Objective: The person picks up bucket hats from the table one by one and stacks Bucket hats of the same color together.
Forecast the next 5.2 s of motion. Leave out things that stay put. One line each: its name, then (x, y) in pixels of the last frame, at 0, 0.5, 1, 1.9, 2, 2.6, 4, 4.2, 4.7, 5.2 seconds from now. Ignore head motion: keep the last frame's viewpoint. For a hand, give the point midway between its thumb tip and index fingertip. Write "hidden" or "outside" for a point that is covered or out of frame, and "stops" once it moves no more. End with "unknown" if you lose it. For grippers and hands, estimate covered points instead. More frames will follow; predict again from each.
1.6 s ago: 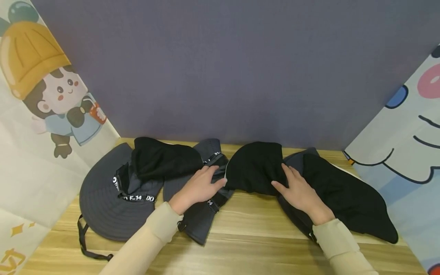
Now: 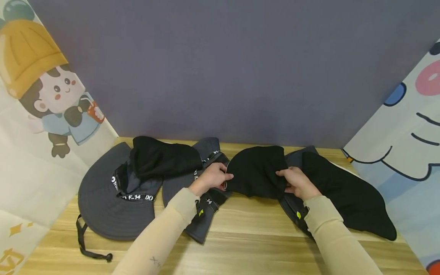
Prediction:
black bucket hat: (256, 172) (256, 172) (256, 176) (254, 192) (254, 193) (253, 194) (250, 201) (249, 203) (245, 207) (244, 193)
left hand: (233, 177) (230, 177) (229, 185) (231, 215) (231, 217) (226, 195) (240, 167) (242, 168) (240, 168) (233, 154)
right hand: (279, 174) (283, 170) (283, 170) (277, 177) (276, 179) (276, 180) (273, 179) (272, 177) (262, 181) (269, 187)

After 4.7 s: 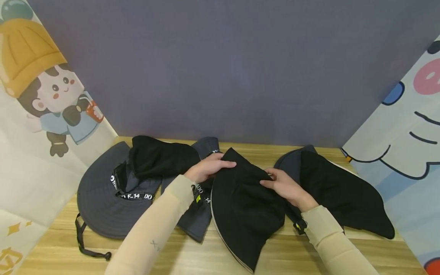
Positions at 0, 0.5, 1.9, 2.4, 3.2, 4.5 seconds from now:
black bucket hat: (244, 206) (242, 192) (247, 201) (245, 222) (245, 232) (245, 236)
left hand: (238, 167) (232, 154) (208, 172) (198, 214) (211, 225) (235, 245)
right hand: (261, 180) (268, 186) (282, 197) (281, 210) (277, 221) unknown

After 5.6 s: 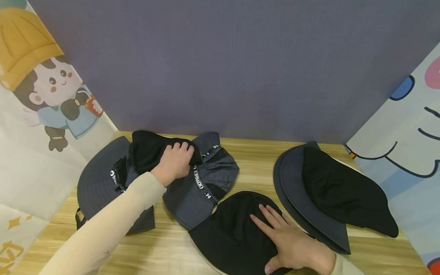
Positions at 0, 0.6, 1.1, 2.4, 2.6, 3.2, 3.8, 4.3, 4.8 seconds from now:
black bucket hat: (158, 151) (158, 152) (157, 152) (178, 141) (188, 142) (214, 150) (251, 189) (260, 202) (255, 199)
left hand: (192, 157) (190, 162) (188, 153) (175, 125) (181, 123) (205, 137) (242, 179) (247, 201) (226, 206)

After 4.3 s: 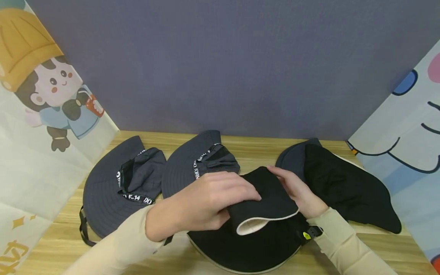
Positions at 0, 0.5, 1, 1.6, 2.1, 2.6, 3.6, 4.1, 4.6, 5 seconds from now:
black bucket hat: (260, 200) (255, 197) (252, 205) (247, 226) (246, 228) (246, 229) (248, 233) (249, 234) (246, 230) (251, 224)
left hand: (247, 199) (226, 205) (209, 195) (199, 220) (205, 225) (213, 226) (214, 230) (214, 233) (210, 227) (217, 218)
right hand: (269, 171) (292, 172) (313, 191) (304, 224) (297, 227) (299, 226) (295, 237) (296, 246) (290, 236) (294, 232)

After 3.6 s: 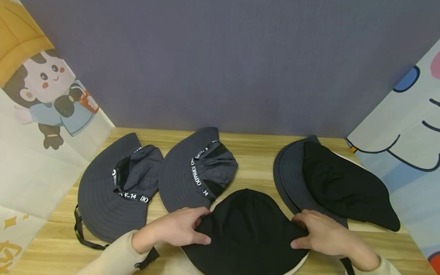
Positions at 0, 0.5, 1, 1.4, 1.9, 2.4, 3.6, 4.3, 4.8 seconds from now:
black bucket hat: (246, 233) (247, 234) (244, 229) (250, 223) stops
black bucket hat: (347, 184) (347, 184) (347, 184) (347, 184) (347, 184) (347, 184) (349, 182) (338, 181) (314, 200)
left hand: (212, 230) (212, 232) (208, 226) (215, 218) (213, 221) (213, 221) (214, 220) (216, 213) (235, 208)
right hand: (293, 236) (295, 245) (288, 235) (292, 231) (293, 228) (311, 198) (331, 193) (323, 187) (303, 187)

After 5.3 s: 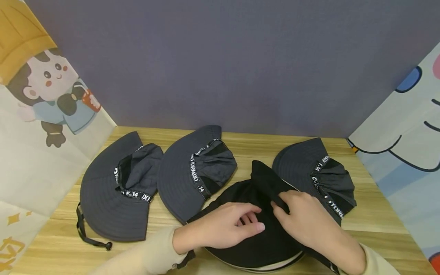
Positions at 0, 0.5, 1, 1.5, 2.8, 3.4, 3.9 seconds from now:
black bucket hat: (283, 208) (279, 210) (276, 218) (263, 228) (264, 217) (258, 207) (254, 219)
left hand: (265, 222) (266, 215) (260, 212) (255, 221) (232, 214) (220, 190) (219, 200)
right hand: (277, 207) (262, 227) (265, 210) (279, 188) (300, 197) (294, 194) (284, 206)

